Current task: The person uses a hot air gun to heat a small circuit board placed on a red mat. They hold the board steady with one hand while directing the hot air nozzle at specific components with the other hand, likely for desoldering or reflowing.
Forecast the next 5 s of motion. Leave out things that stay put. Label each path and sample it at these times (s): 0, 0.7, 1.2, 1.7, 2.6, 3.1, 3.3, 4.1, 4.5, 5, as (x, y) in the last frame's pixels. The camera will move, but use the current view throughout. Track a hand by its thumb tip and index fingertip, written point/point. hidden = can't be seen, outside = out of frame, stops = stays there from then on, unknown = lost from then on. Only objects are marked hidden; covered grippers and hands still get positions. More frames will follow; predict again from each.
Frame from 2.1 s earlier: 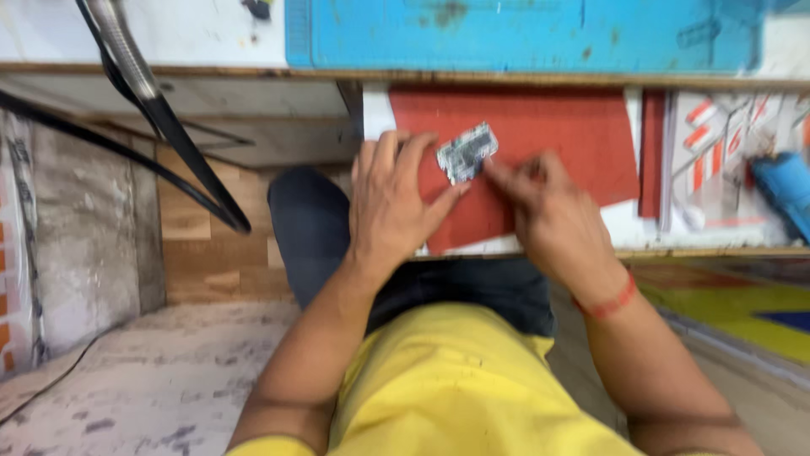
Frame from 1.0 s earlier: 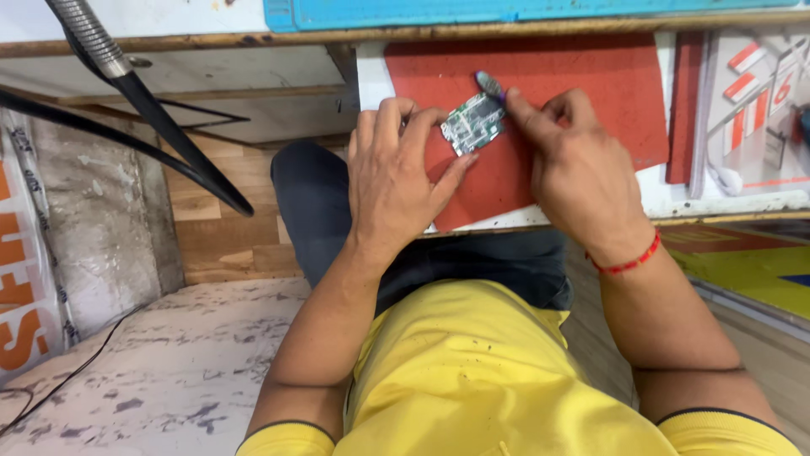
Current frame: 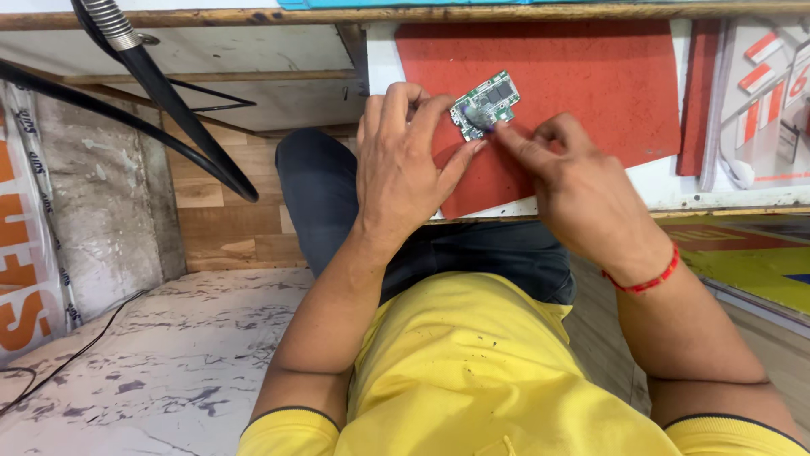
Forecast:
purple toothbrush: (486, 120) (476, 132) (463, 136) (497, 115) (512, 88) (512, 93) (506, 95) (500, 97) (497, 101) (513, 106)
right hand: (539, 169)/(501, 130) (544, 180)/(491, 141) (529, 173)/(485, 142) (555, 169)/(513, 124) (557, 138)/(530, 97) (555, 142)/(525, 96) (552, 146)/(520, 101) (559, 152)/(515, 105) (558, 157)/(513, 113) (556, 155)/(526, 107)

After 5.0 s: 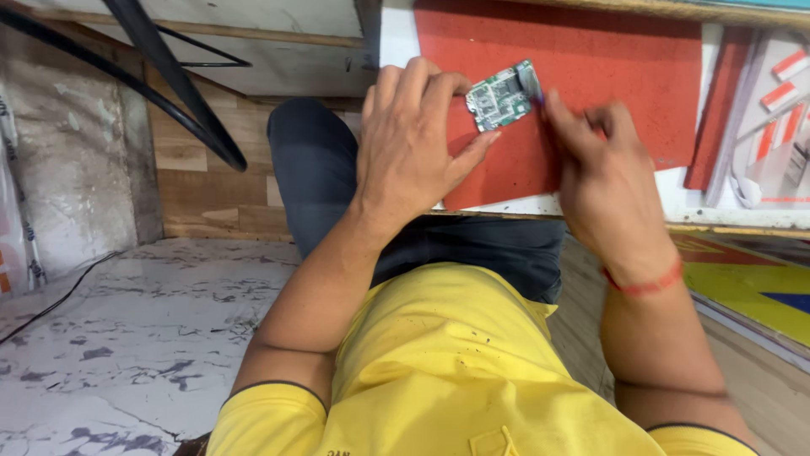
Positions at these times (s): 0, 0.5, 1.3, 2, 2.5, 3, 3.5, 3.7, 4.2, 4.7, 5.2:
purple toothbrush: (534, 91) (511, 82) (504, 107) (525, 89) (537, 83) (518, 100) (536, 81) (532, 100) (514, 119) (511, 108) (513, 109)
small green circuit board: (501, 98) (496, 101) (504, 94) (506, 91) (501, 99) (505, 97) (502, 104) (504, 110) (508, 113) (507, 102) (502, 107)
right hand: (573, 147)/(548, 94) (562, 130)/(527, 87) (562, 167)/(521, 110) (577, 156)/(539, 100) (576, 144)/(548, 87) (563, 160)/(529, 109) (571, 143)/(552, 91) (559, 162)/(547, 106) (557, 183)/(526, 124) (553, 170)/(523, 115) (558, 171)/(529, 117)

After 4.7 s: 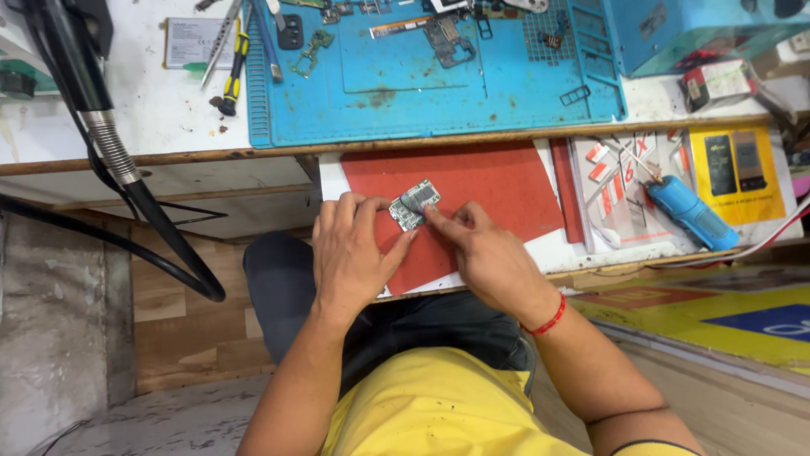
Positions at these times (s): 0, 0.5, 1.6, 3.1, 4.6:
right hand: (460, 245)/(428, 210) (464, 245)/(433, 211) (456, 245)/(422, 214) (462, 248)/(420, 218) (478, 243)/(443, 204)

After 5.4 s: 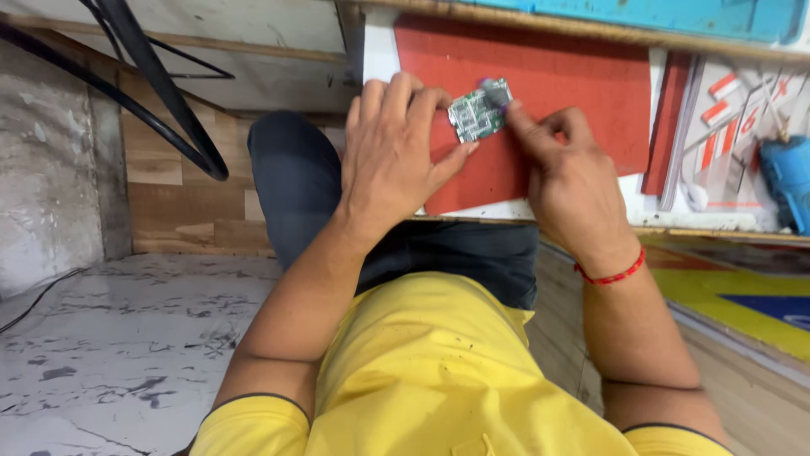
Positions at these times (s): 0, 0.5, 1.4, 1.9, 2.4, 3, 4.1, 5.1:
purple toothbrush: (500, 99) (473, 114) hidden hidden (482, 108) (496, 96) (482, 119) hidden
small green circuit board: (478, 111) (485, 98) hidden hidden hidden (477, 113) (489, 109) (447, 118)
right hand: (543, 160)/(512, 108) (521, 166)/(485, 123) (569, 155)/(539, 138) (551, 160)/(508, 126) (541, 151)/(506, 115) (535, 150)/(507, 107) (534, 156)/(501, 104) unknown

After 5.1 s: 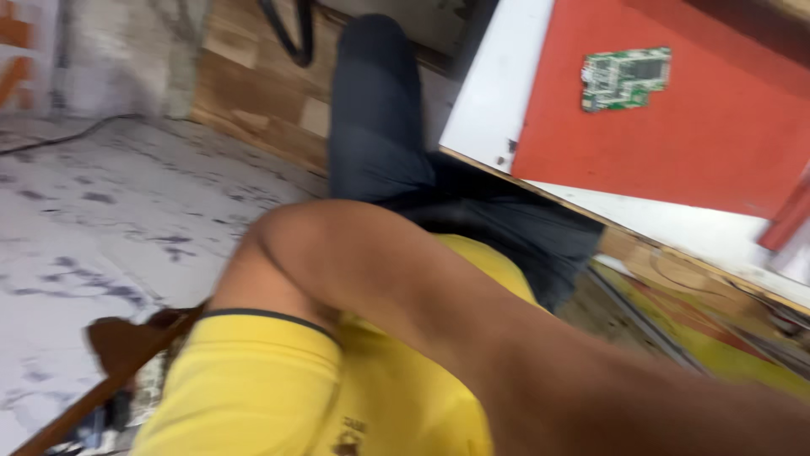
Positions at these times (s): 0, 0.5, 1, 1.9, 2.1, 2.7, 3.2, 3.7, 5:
black hot air gun with hose: outside outside outside outside (673, 52) (501, 139) (452, 103) (466, 120) (460, 106)
small green circuit board: (624, 79) (624, 79) (624, 79) (624, 79) (624, 79) (624, 79) (606, 113) (590, 113) (584, 103)
left hand: outside/(780, 418) (678, 438)/(732, 353) (678, 197)/(714, 65) outside (552, 94)/outside (577, 151)/(596, 86) (507, 69)/(514, 76) (527, 97)/(534, 71) (535, 88)/(532, 74)

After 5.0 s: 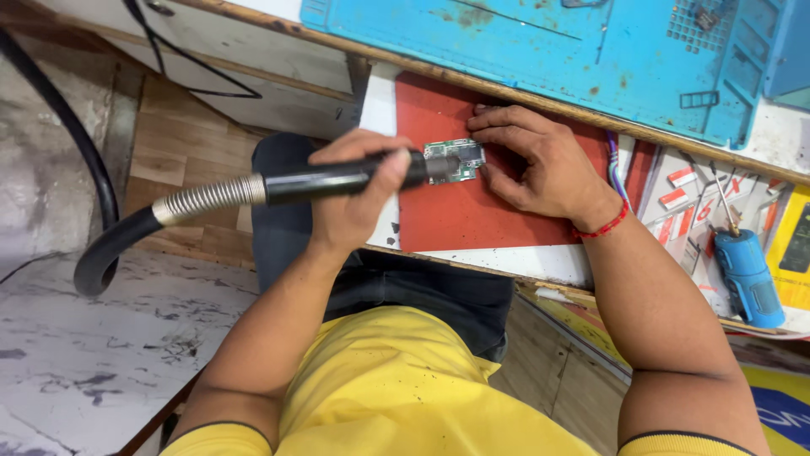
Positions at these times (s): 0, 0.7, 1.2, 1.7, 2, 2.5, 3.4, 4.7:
black hot air gun with hose: (348, 177) (339, 171) (357, 193) (338, 184) (344, 186) (343, 197) (342, 189) (333, 186)
left hand: (401, 158)/(401, 145) (376, 154)/(387, 152) (399, 170)/(401, 154) (386, 156)/(387, 144) (391, 166)/(396, 154) (379, 160)/(384, 154) (389, 158)/(389, 146) (380, 152)/(382, 143)

